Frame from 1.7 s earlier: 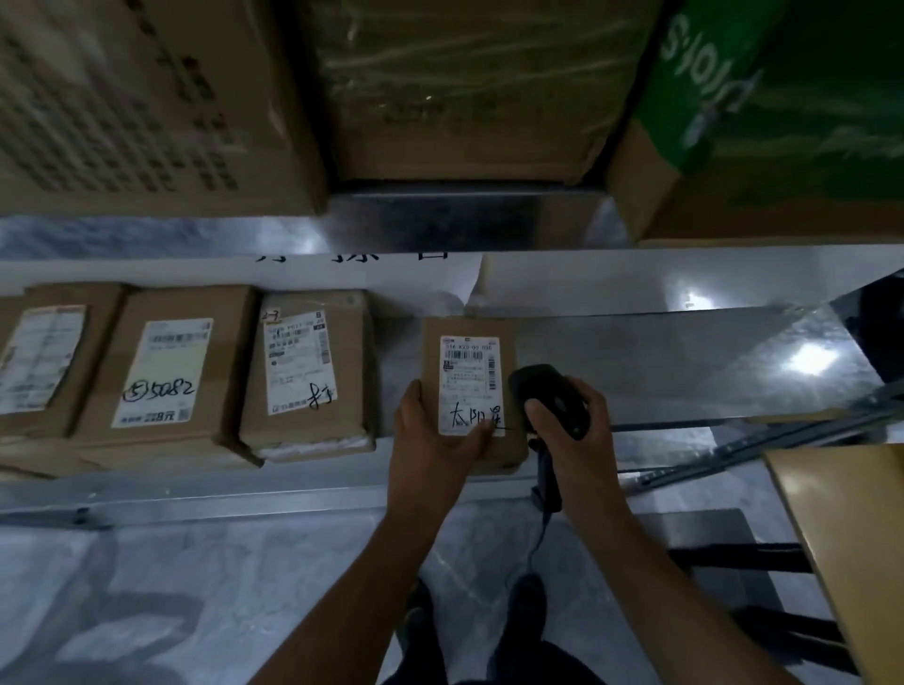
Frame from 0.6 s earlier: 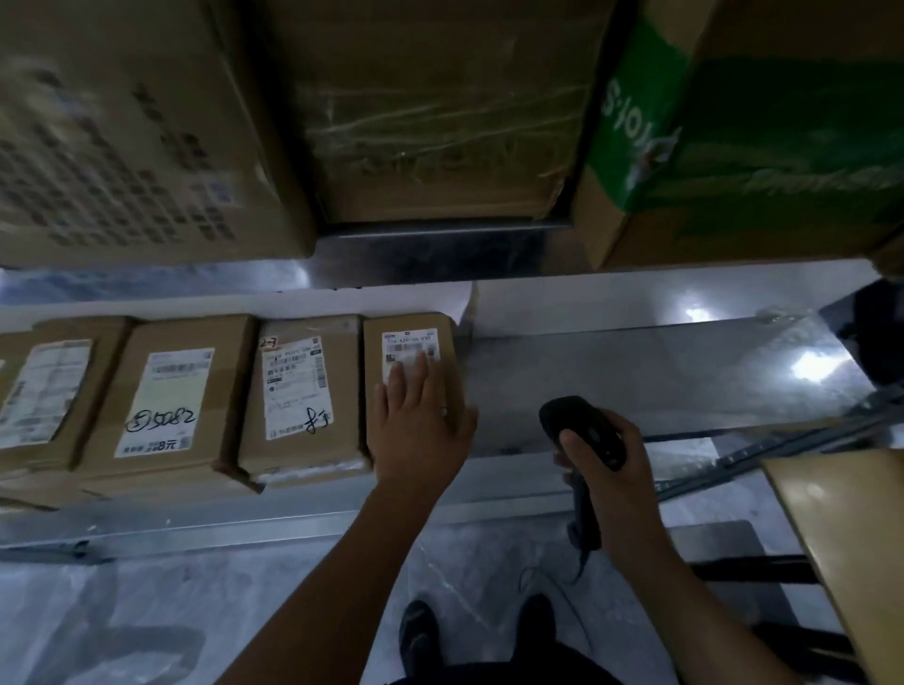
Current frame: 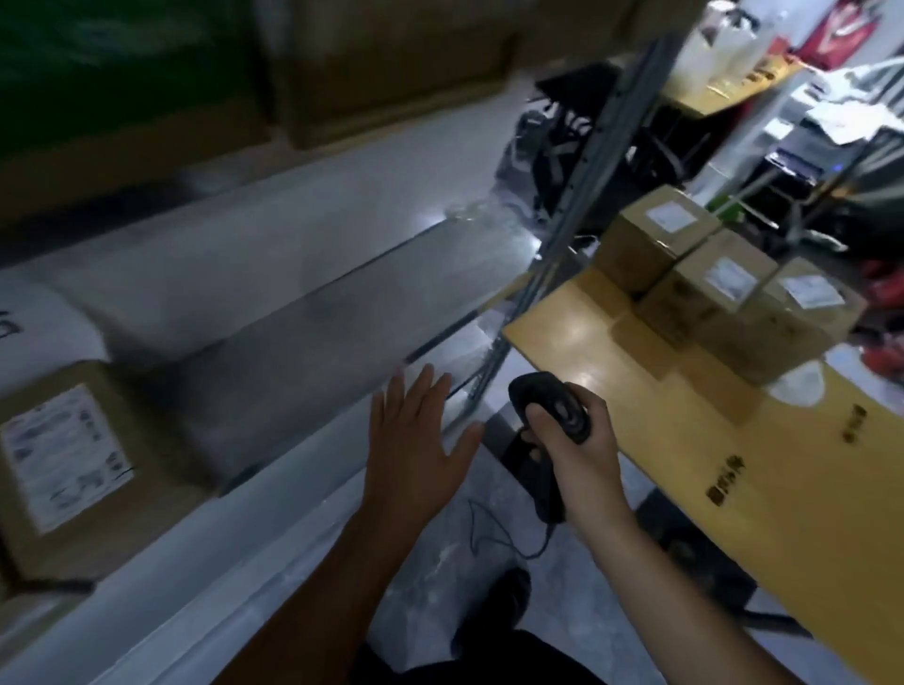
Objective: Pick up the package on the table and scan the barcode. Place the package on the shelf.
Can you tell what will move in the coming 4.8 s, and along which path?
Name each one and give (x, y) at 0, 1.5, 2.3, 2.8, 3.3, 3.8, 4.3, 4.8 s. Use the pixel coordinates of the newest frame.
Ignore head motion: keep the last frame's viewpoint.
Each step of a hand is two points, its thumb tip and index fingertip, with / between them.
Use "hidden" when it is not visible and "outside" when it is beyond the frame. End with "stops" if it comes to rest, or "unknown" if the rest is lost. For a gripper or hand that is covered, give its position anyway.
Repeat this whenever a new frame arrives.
black handheld barcode scanner: (548, 415) outside outside outside outside outside outside (899, 669)
cardboard box with diagonal label: (788, 318) (879, 269) outside outside outside outside outside (858, 655)
left hand: (478, 422)/(446, 369) (844, 323)/(839, 292) (881, 403)/(851, 373) (847, 464)/(811, 392) (845, 488)/(806, 439) (857, 484)/(838, 450) (828, 548)/(781, 500) (732, 617)/(680, 569)
right hand: (528, 404)/(554, 384) outside outside outside outside outside outside outside/(870, 619)

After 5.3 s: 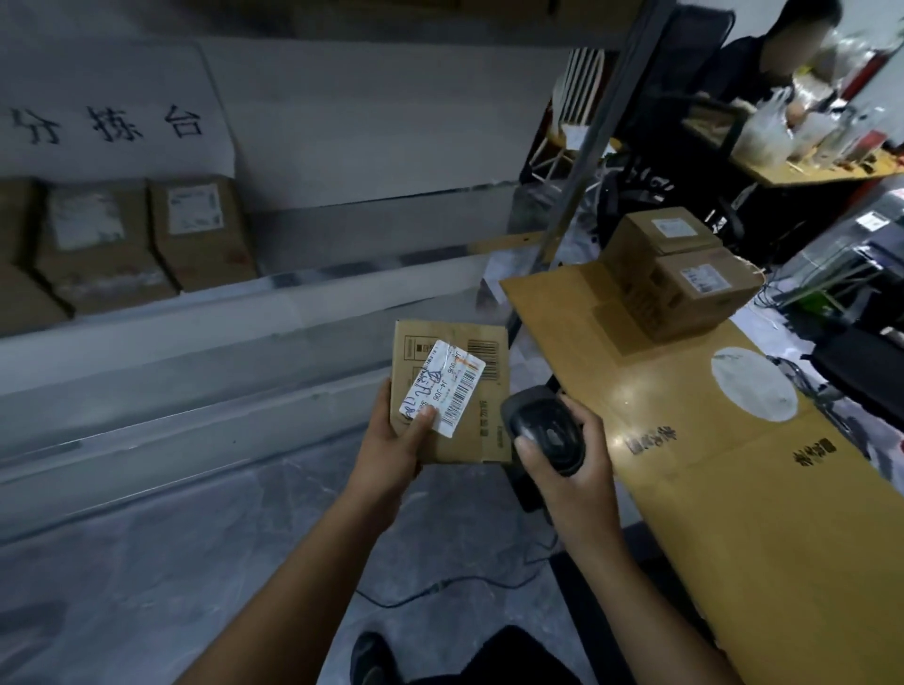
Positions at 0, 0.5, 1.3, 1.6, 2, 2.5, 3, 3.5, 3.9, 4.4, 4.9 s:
black handheld barcode scanner: (545, 432) (487, 334) (411, 173) (371, 160) (342, 166) (381, 181) (570, 232) (737, 315) (751, 324) (758, 353) (771, 402)
cardboard box with diagonal label: (451, 391) (420, 333) (328, 229) (309, 220) (300, 217) (284, 208) (273, 207) stops
long cardboard box with purple print: (695, 292) (695, 292) (695, 292) (695, 292) (695, 292) (695, 292) (695, 292) (695, 292) (700, 283) (692, 302) (677, 358)
left hand: (431, 409)/(413, 376) (401, 346)/(360, 311) (351, 179)/(276, 164) (310, 173)/(248, 157) (278, 171)/(247, 146) (298, 161)/(272, 153) (517, 214)/(503, 204) (692, 275)/(678, 267) (715, 285)/(712, 268) (711, 311)/(712, 284) (719, 372)/(708, 357)
right hand: (522, 447)/(551, 398) (469, 341)/(506, 305) (402, 173)/(418, 160) (355, 163)/(376, 143) (327, 168)/(349, 148) (367, 179)/(387, 170) (562, 221)/(578, 225) (731, 295)/(755, 319) (744, 306)/(769, 331) (754, 335)/(772, 360) (765, 388)/(781, 398)

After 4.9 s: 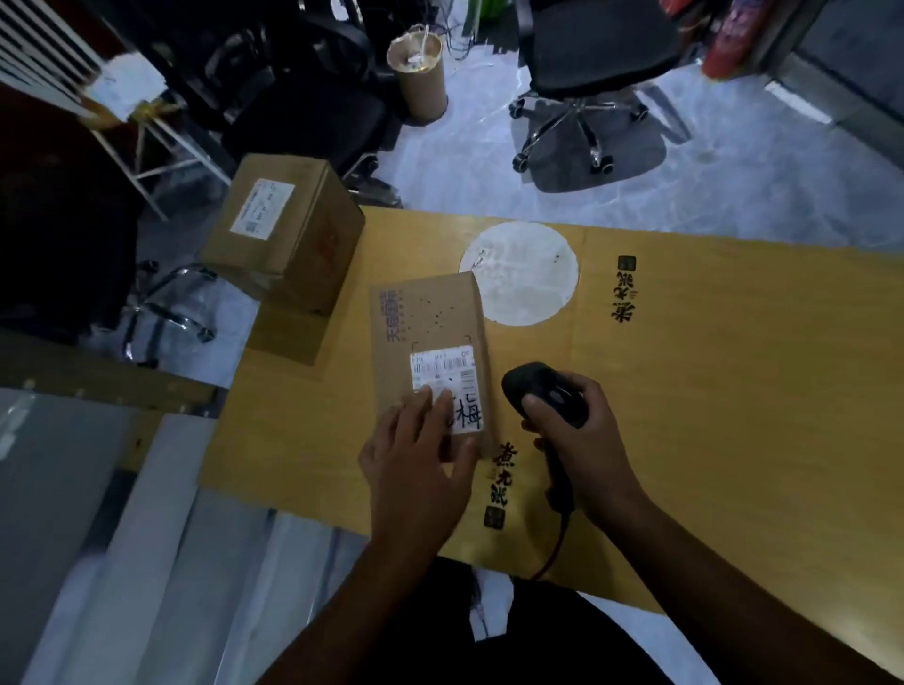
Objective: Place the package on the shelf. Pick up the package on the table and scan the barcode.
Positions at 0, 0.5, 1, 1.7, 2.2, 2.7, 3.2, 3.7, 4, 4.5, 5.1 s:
black handheld barcode scanner: (547, 403) (549, 421) (547, 509) (648, 604) (701, 657) outside outside outside outside outside outside
long cardboard box with purple print: (431, 364) (443, 401) (432, 447) (460, 555) (520, 684) outside outside outside outside outside outside
left hand: (469, 437)/(445, 394) (474, 461)/(383, 394) (478, 526)/(405, 471) (542, 612)/(410, 584) outside outside outside outside outside outside outside
right hand: (526, 398)/(551, 374) (527, 425)/(550, 392) (524, 512)/(547, 465) (623, 621)/(621, 566) outside/(666, 601) outside outside outside outside outside outside

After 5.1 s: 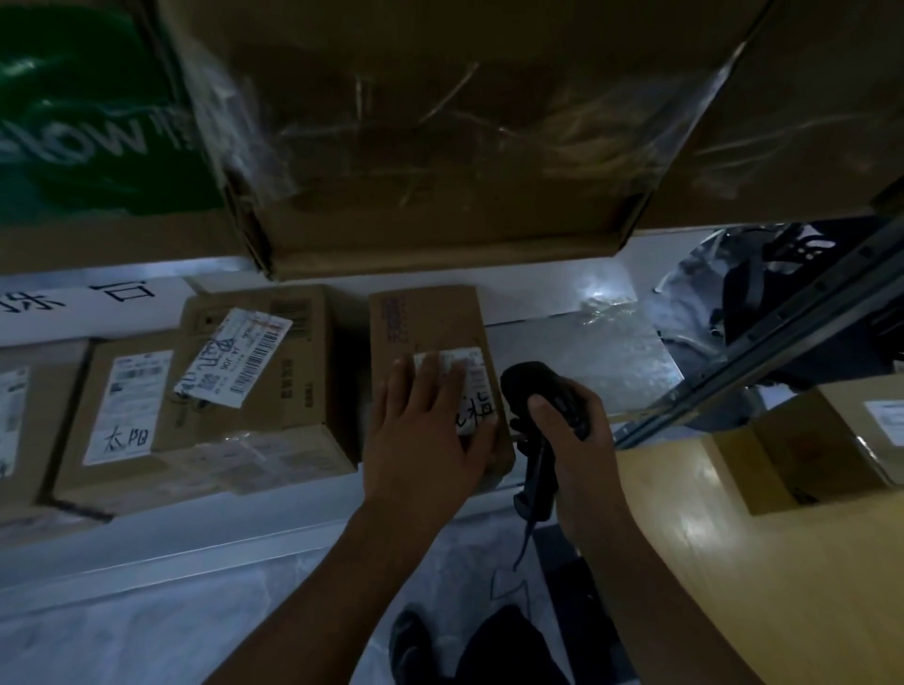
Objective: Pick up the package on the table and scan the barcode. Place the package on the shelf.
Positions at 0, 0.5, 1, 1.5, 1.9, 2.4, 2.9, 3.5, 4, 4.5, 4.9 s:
black handheld barcode scanner: (542, 410) (593, 420) (647, 451) outside outside outside outside outside outside outside outside
long cardboard box with purple print: (435, 381) (427, 377) (408, 382) (419, 416) stops
taped cardboard box with small label: (840, 438) (840, 438) (840, 438) (840, 438) (840, 438) (873, 438) (865, 482) outside outside outside outside
left hand: (491, 415)/(457, 362) (488, 410)/(448, 355) (486, 419)/(442, 358) (849, 541)/(761, 456) outside outside/(889, 388) outside/(895, 438) outside outside outside outside
right hand: (530, 398)/(549, 380) (583, 421)/(597, 396) (642, 451)/(645, 418) outside outside outside outside outside outside outside outside

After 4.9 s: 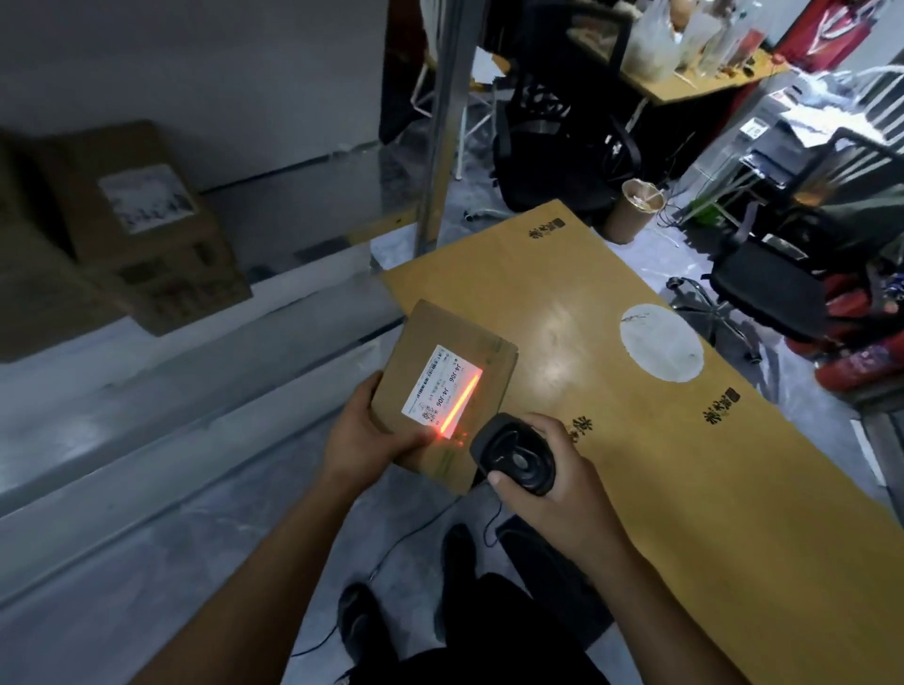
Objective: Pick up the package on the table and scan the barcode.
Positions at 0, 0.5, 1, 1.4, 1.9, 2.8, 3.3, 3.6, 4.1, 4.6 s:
black handheld barcode scanner: (514, 455) (511, 426) (544, 369) (488, 273) (410, 201) (360, 153) (372, 152) (375, 160) (361, 169) (357, 164)
taped cardboard box with small label: (445, 393) (417, 396) (417, 355) (382, 267) (325, 205) (270, 174) (261, 162) stops
left hand: (436, 429)/(386, 368) (433, 432)/(371, 398) (448, 388)/(385, 371) (394, 283)/(323, 270) (331, 215)/(251, 194) (318, 170)/(264, 153) (307, 151)/(253, 152) (317, 131)/(273, 125) (330, 126)/(291, 120) (318, 130)/(275, 121)
right hand: (494, 479)/(514, 425) (492, 442)/(512, 394) (545, 384)/(539, 341) (474, 279)/(492, 244) (393, 203)/(418, 177) (351, 141)/(357, 144) (356, 141)/(373, 137) (367, 154)/(390, 141) (330, 169)/(374, 148) (340, 161)/(370, 133)

